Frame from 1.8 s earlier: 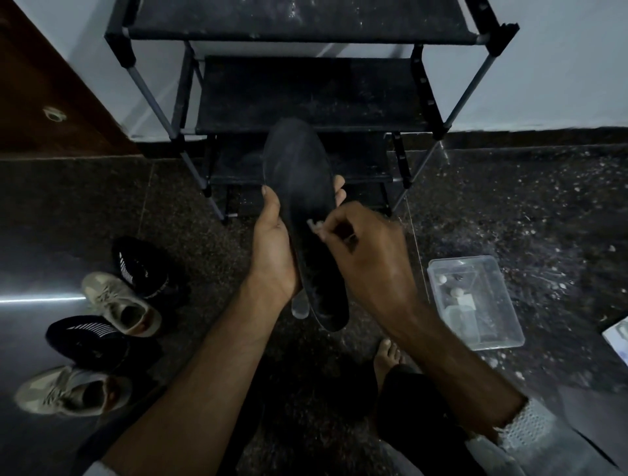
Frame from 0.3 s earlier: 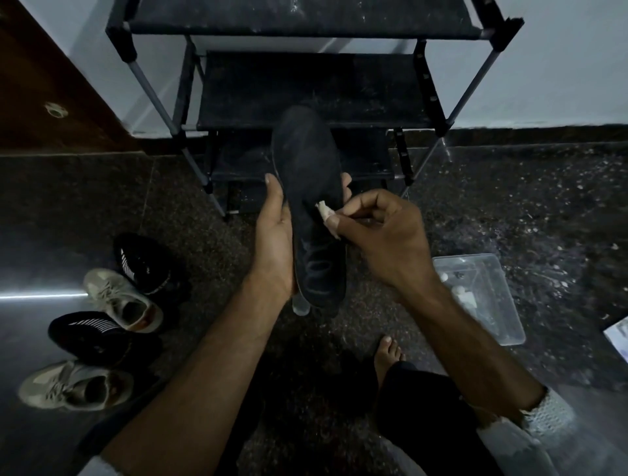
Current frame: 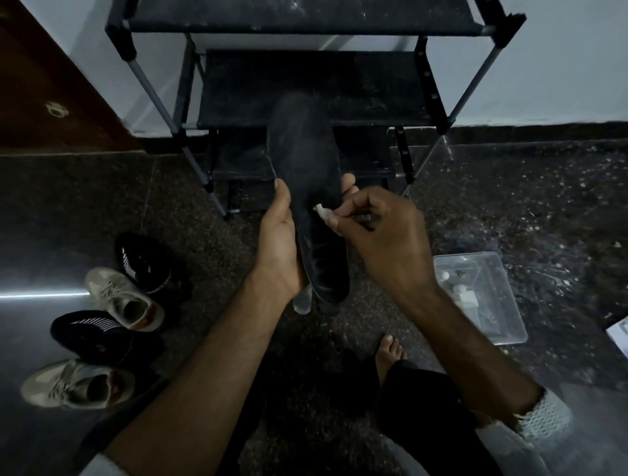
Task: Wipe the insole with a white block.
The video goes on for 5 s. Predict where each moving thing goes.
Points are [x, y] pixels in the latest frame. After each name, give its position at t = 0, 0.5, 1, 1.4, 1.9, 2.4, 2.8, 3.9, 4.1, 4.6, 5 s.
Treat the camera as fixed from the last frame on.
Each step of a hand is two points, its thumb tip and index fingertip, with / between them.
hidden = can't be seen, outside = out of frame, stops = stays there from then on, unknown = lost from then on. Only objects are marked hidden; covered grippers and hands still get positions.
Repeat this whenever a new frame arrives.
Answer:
plain black insole: [309, 196] [302, 189] [301, 191] [306, 194] [310, 190] [295, 184] [301, 165] [300, 166] [307, 167] [286, 159] [286, 159]
small white wiping piece: [325, 214] [321, 219] [298, 236] [299, 239] [301, 234] [317, 228] [322, 213] [304, 241] [311, 222] [303, 246] [296, 246]
left hand: [283, 181]/[339, 187] [273, 176]/[339, 182] [275, 177]/[336, 183] [278, 179]/[339, 182] [284, 177]/[344, 187] [263, 170]/[319, 166] [280, 173]/[353, 182] [277, 177]/[343, 173] [284, 176]/[348, 177] [265, 175]/[326, 167] [265, 172]/[328, 167]
right hand: [333, 216]/[341, 215] [325, 219]/[336, 214] [305, 236]/[316, 231] [305, 238]/[317, 239] [314, 233]/[318, 236] [324, 231]/[337, 226] [332, 217]/[343, 217] [312, 239]/[320, 237] [325, 224]/[326, 224] [309, 246]/[319, 242] [303, 246]/[316, 247]

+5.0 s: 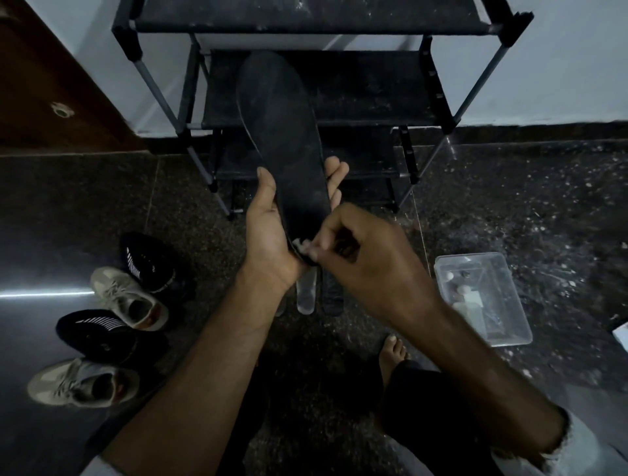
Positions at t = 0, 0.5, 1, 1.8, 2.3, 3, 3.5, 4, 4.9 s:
plain black insole: [292, 159] [307, 156] [295, 195] [298, 201] [315, 201] [331, 200] [334, 214] [323, 242] [355, 259]
small white wiping piece: [302, 246] [331, 218] [316, 240] [293, 274] [307, 234] [314, 221] [345, 211] [331, 222] [349, 195]
left hand: [271, 172]/[334, 167] [287, 171]/[337, 167] [256, 166]/[323, 162] [262, 171]/[331, 169] [282, 174]/[346, 181] [300, 178]/[361, 194] [299, 184]/[358, 189] [271, 170]/[345, 176] [314, 189]/[374, 203]
right hand: [310, 246]/[323, 248] [337, 220]/[352, 224] [322, 242]/[334, 239] [296, 274]/[308, 271] [315, 234]/[329, 239] [322, 223]/[337, 231] [351, 214]/[361, 217] [346, 222]/[348, 224] [360, 198]/[365, 202]

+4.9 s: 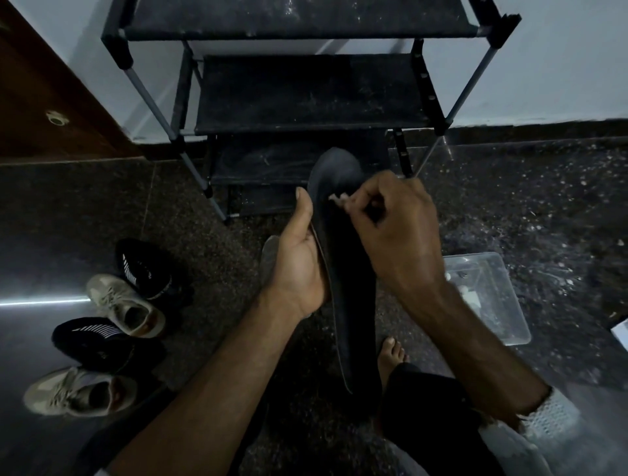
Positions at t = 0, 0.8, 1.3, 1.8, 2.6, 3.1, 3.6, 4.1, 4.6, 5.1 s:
plain black insole: [347, 263] [359, 275] [359, 280] [358, 282] [345, 267] [316, 246] [328, 245] [365, 222] [382, 227] [380, 254]
small white wiping piece: [339, 199] [360, 182] [339, 190] [326, 189] [408, 174] hidden hidden hidden hidden hidden
left hand: [305, 193]/[365, 206] [322, 203]/[364, 204] [327, 204]/[378, 206] [331, 205]/[380, 209] [303, 194]/[346, 198] [263, 181]/[309, 181] [269, 178]/[316, 177] [347, 222]/[353, 223] [369, 227]/[370, 228] [371, 255]/[368, 254]
right hand: [351, 202]/[356, 206] [370, 184]/[378, 190] [350, 191]/[360, 200] [346, 194]/[350, 201] [410, 169]/[415, 162] [344, 241]/[352, 269] [358, 237]/[346, 250] [391, 224]/[383, 231] [403, 238]/[402, 244] [391, 260]/[390, 263]

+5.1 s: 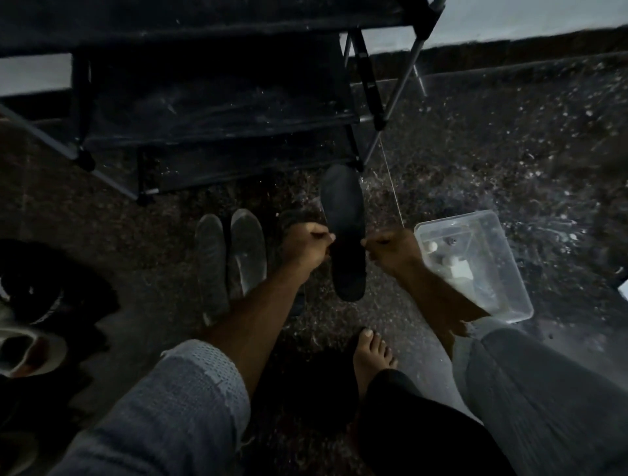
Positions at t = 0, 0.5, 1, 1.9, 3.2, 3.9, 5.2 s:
plain black insole: [345, 232] [332, 243] [328, 245] hidden hidden hidden hidden
black insole with white swirl marks: [289, 220] [289, 220] [293, 253] [295, 259] hidden hidden hidden
small white wiping piece: hidden hidden hidden hidden hidden [171, 282] [11, 127]
left hand: [333, 235]/[329, 234] [329, 257]/[323, 246] [295, 258]/[287, 254] [288, 270]/[281, 273] unknown
right hand: [361, 240]/[359, 245] [355, 258]/[354, 262] [361, 258]/[363, 264] [356, 252]/[355, 262] [169, 327]/[107, 368] [192, 253]/[137, 254] [54, 141]/[23, 98]

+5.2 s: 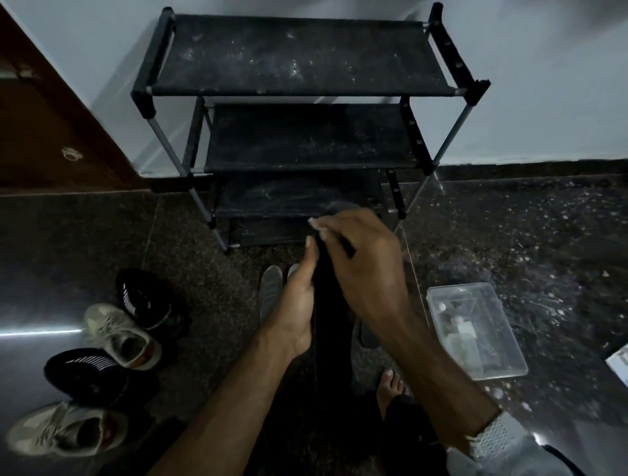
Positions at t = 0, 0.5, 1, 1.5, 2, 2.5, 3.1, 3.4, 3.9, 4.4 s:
black insole with white swirl marks: [333, 314] [331, 315] [330, 310] [335, 309] [335, 307] [325, 295] [335, 289] [339, 289] [345, 292] [345, 293]
small white wiping piece: [316, 225] [310, 227] [315, 226] [355, 210] [360, 208] [350, 216] [337, 218] [358, 206] [371, 199] [372, 199]
left hand: [318, 242]/[358, 247] [316, 241]/[348, 245] [309, 238]/[348, 244] [321, 244]/[354, 250] [315, 240]/[356, 246] [291, 229]/[344, 236] [314, 239]/[352, 241] [319, 241]/[352, 239] [330, 246]/[363, 243] [336, 251]/[363, 241]
right hand: [327, 229]/[318, 218] [325, 229]/[316, 220] [332, 231]/[323, 220] [367, 214]/[361, 204] [368, 211]/[366, 200] [356, 222]/[356, 215] [346, 224]/[342, 214] [364, 214]/[368, 202] [375, 206]/[384, 199] [374, 204]/[380, 195]

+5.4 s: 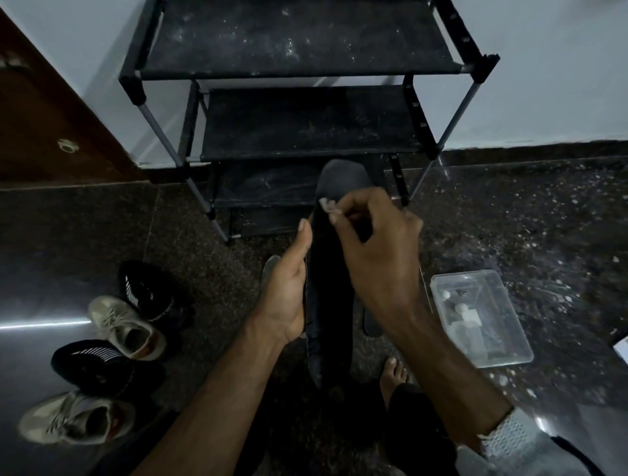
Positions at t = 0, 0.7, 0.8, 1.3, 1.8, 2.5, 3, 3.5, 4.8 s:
black insole with white swirl marks: [331, 275] [333, 274] [338, 278] [342, 280] [320, 262] [313, 270] [314, 271] [320, 273] [321, 275]
small white wiping piece: [329, 205] [339, 200] [372, 187] [380, 187] [376, 183] [301, 227] [300, 224] [306, 219] [306, 220]
left hand: [309, 227]/[346, 222] [314, 229]/[347, 225] [326, 237]/[355, 225] [337, 236]/[353, 223] [286, 214]/[333, 214] [293, 222]/[337, 226] [294, 224]/[345, 227] [299, 226]/[347, 226] [302, 221]/[339, 225]
right hand: [333, 213]/[337, 207] [348, 207]/[349, 201] [377, 195]/[381, 185] [384, 192]/[390, 171] [379, 185]/[399, 172] [308, 230]/[311, 209] [304, 228]/[309, 201] [312, 223]/[322, 193] [313, 224]/[322, 190]

